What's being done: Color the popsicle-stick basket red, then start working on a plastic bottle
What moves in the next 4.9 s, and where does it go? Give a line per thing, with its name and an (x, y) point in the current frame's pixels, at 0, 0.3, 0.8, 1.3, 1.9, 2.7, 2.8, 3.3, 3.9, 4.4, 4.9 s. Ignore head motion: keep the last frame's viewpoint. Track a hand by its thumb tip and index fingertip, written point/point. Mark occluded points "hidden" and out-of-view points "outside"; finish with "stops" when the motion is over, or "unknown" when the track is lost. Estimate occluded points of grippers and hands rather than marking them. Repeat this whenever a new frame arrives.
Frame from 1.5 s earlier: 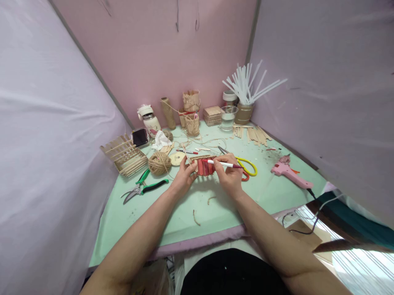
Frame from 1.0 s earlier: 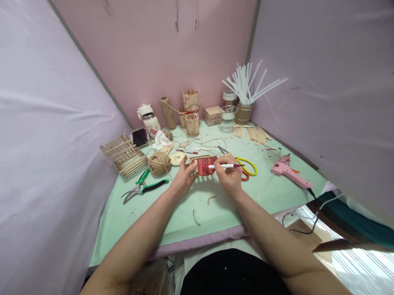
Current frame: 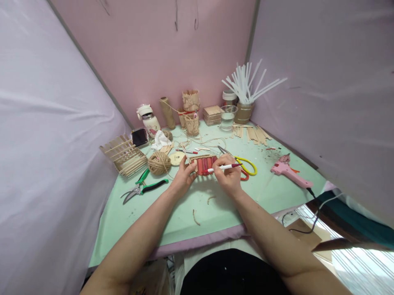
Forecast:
white marker with red cap: (225, 167) (225, 168) (224, 166) (235, 159) (225, 163) (219, 173) stops
left hand: (198, 161)/(193, 153) (198, 161)/(192, 153) (198, 161)/(193, 153) (193, 158)/(191, 155) (189, 158)/(194, 158) (192, 160)/(193, 157) stops
right hand: (214, 164)/(214, 171) (213, 165)/(213, 171) (214, 162)/(213, 169) (228, 155)/(223, 152) (219, 160)/(214, 152) (209, 170)/(207, 171) (209, 169)/(207, 171) (208, 170)/(207, 175) (208, 169)/(205, 172) stops

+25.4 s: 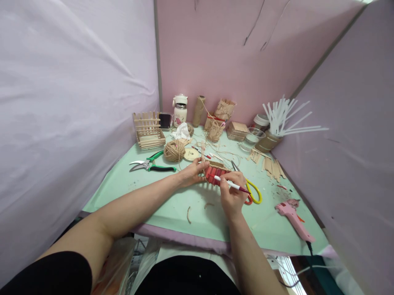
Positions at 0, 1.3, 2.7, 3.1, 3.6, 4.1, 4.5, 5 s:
white marker with red cap: (232, 184) (232, 182) (234, 184) (234, 183) (232, 182) (232, 183) (233, 184) (249, 186)
right hand: (223, 176)/(219, 181) (223, 174)/(219, 175) (225, 175)/(220, 177) (225, 174)/(221, 176) (224, 175)/(220, 176) (224, 175)/(220, 177) (224, 176)/(220, 181) (242, 179)/(236, 175)

